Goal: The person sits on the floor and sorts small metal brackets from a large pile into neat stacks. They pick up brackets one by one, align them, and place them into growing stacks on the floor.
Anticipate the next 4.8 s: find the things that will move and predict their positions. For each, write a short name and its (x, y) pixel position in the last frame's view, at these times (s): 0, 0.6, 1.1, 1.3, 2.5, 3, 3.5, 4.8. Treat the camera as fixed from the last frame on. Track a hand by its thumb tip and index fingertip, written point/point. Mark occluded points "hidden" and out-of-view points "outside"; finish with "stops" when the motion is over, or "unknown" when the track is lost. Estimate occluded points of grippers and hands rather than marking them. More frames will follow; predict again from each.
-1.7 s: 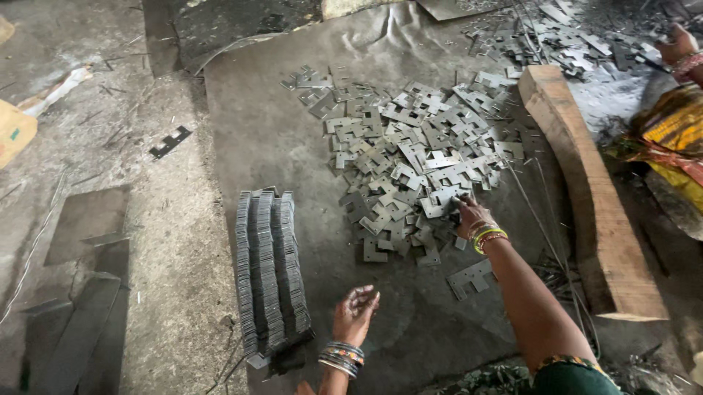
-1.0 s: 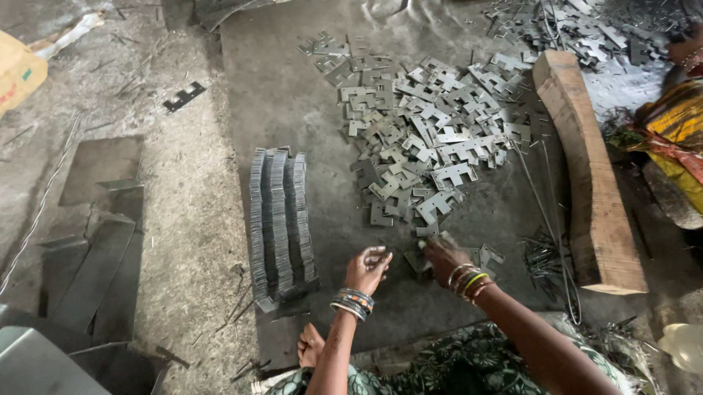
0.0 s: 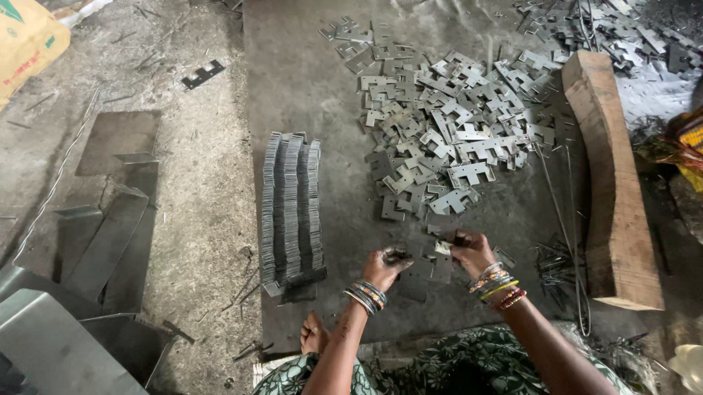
E-shaped metal bracket: hidden (503, 234) (503, 234) (503, 234) (487, 281) hidden hidden hidden
left hand: (409, 261)/(407, 254) (404, 256)/(412, 252) (404, 261)/(407, 239) (397, 248)/(401, 247) (402, 255)/(405, 248) (398, 251)/(400, 240) (397, 244)/(394, 238) (405, 241)/(404, 240)
right hand: (451, 247)/(451, 233) (455, 260)/(442, 241) (455, 255)/(455, 239) (453, 243)/(452, 223) (498, 278)/(480, 260) (462, 241)/(461, 214) (449, 212)/(437, 181) (465, 255)/(445, 236)

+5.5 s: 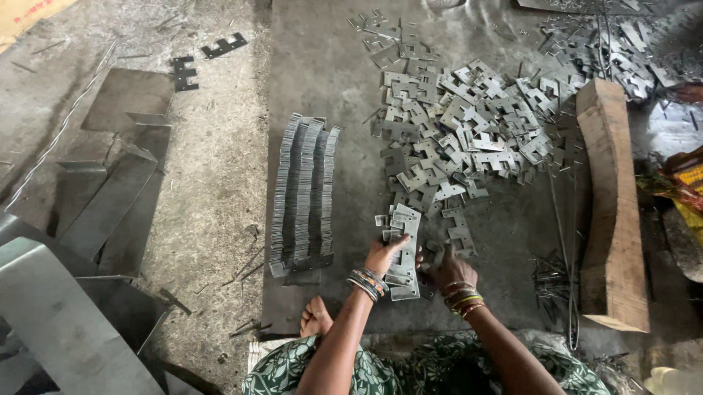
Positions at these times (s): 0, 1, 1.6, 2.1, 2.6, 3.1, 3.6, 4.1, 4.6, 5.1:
bunch of E-shaped metal brackets: (402, 251) (398, 246) (399, 246) (392, 239) (392, 236) (396, 244) stops
E-shaped metal bracket: hidden hidden hidden hidden hidden (448, 240) (442, 233) (400, 234) hidden hidden
left hand: (406, 239)/(410, 238) (407, 238)/(405, 233) (401, 230)/(404, 227) (391, 227)/(387, 219) (378, 224)/(385, 213) (380, 222)/(392, 221) (390, 225)/(391, 218) (383, 220)/(400, 218) (388, 225)/(395, 227) (381, 221)/(387, 217)
right hand: (434, 264)/(449, 244) (446, 246)/(451, 225) (456, 232)/(471, 221) (409, 188)/(414, 163) (411, 206)/(419, 177) (445, 238)/(453, 224) (450, 228)/(450, 212) (455, 228)/(464, 214) (453, 219)/(455, 203) (410, 236)/(396, 209)

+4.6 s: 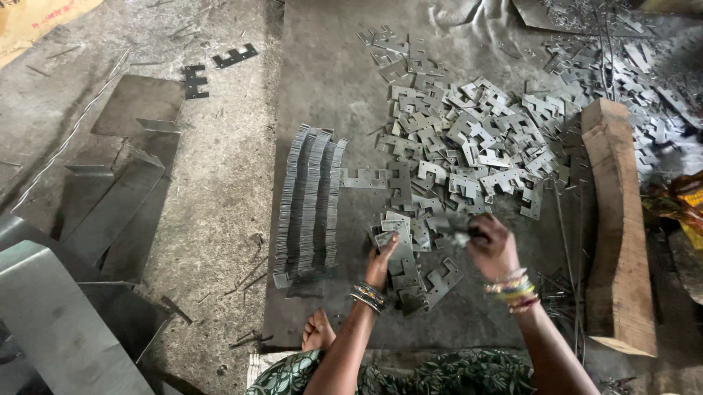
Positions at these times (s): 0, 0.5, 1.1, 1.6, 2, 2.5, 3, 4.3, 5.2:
E-shaped metal bracket: hidden hidden hidden hidden hidden hidden (523, 317) hidden (508, 313)
left hand: (392, 241)/(399, 243) (385, 236)/(391, 232) (378, 230)/(399, 232) (387, 235)/(398, 231) (384, 234)/(389, 227) (388, 233)/(392, 230) (391, 237)/(404, 237) (397, 239)/(405, 235) (401, 243)/(410, 242)
right hand: (459, 237)/(462, 221) (414, 252)/(401, 224) (439, 230)/(448, 205) (445, 224)/(449, 207) (440, 236)/(425, 216) (452, 225)/(445, 215) (438, 273)/(464, 263) (457, 248)/(477, 229) (522, 322)/(520, 289)

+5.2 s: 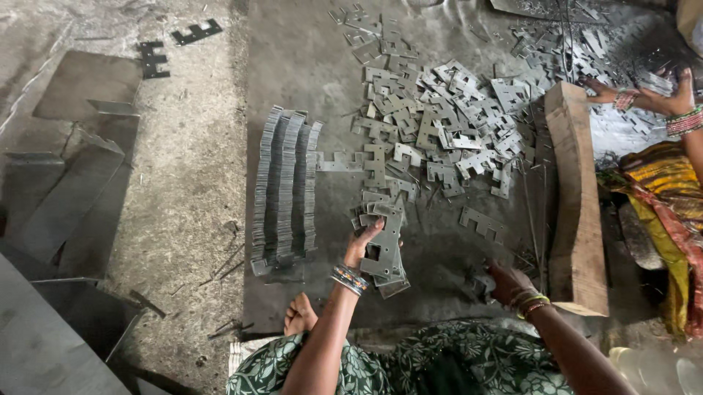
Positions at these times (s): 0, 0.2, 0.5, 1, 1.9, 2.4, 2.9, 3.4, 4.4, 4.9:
bunch of E-shaped metal brackets: (383, 244) (384, 245) (385, 248) (410, 258) (380, 274) (393, 287) (385, 277) (381, 275) (373, 265) (361, 257)
E-shaped metal bracket: (479, 285) (482, 276) (430, 225) hidden hidden hidden hidden hidden hidden hidden
left hand: (378, 222)/(386, 221) (380, 223)/(388, 223) (379, 224)/(385, 223) (398, 273)/(393, 250) (349, 226)/(345, 233) (347, 226)/(364, 217) (358, 228)/(354, 228) (272, 259)/(249, 223) (269, 256)/(249, 234) (264, 253)/(252, 239)
right hand: (491, 293)/(489, 262) (486, 275)/(485, 263) (439, 245)/(426, 233) (411, 273)/(429, 229) (381, 278)/(385, 249) (381, 284)/(396, 244) (381, 282)/(388, 251) (383, 281)/(388, 247) (382, 278)/(387, 249) (370, 254)/(379, 231)

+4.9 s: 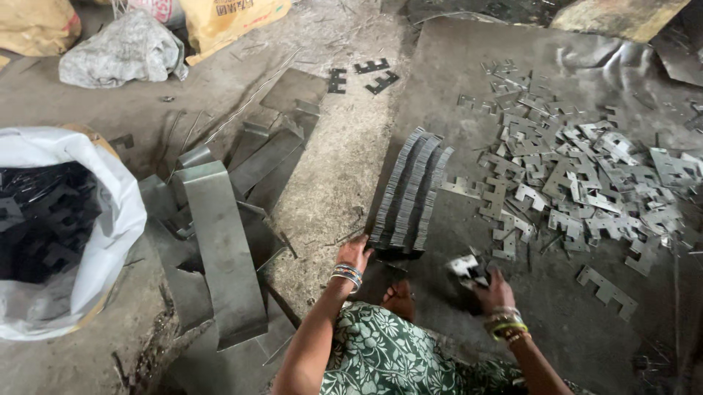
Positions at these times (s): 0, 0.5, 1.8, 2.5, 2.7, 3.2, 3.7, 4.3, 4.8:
bunch of E-shaped metal brackets: (467, 274) (417, 272) (472, 279) stops
left hand: (374, 246)/(368, 232) (375, 246)/(368, 231) (378, 247)/(362, 233) (368, 238)/(361, 228) (383, 247)/(371, 231) (378, 236)/(373, 224) (385, 239)/(367, 222) (377, 251)/(371, 237) (388, 245)/(387, 237)
right hand: (469, 284)/(484, 265) (435, 282)/(440, 262) (405, 243)/(403, 231) (467, 253)/(473, 245) (440, 262)/(449, 256) (416, 257)/(420, 243) (418, 243)/(421, 231) (448, 261)/(457, 256) (466, 271)/(470, 259)

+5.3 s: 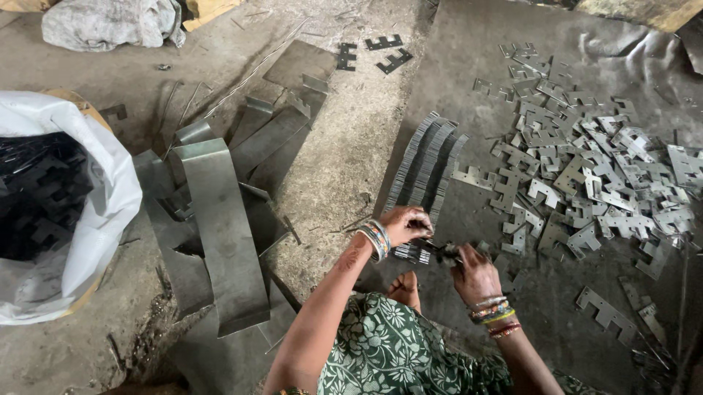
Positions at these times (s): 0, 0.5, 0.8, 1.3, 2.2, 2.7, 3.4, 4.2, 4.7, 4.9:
bunch of E-shaped metal brackets: (490, 276) (490, 276) (490, 276) (490, 276) (490, 276) (487, 276) (494, 274) (488, 269) (488, 253) (410, 241)
left hand: (428, 233)/(429, 226) (373, 251)/(379, 237) (377, 242)/(380, 227) (372, 240)/(369, 227) (384, 233)/(370, 215) (383, 234)/(369, 215) (371, 223)/(366, 209) (389, 243)/(368, 226) stops
right hand: (458, 268)/(460, 248) (462, 298)/(473, 284) (464, 291)/(465, 273) (407, 271)/(401, 253) (452, 283)/(469, 262) (479, 294)/(498, 272) (417, 265)/(424, 244) (493, 293)/(499, 263) (483, 266)/(489, 258) (420, 262)/(431, 251)

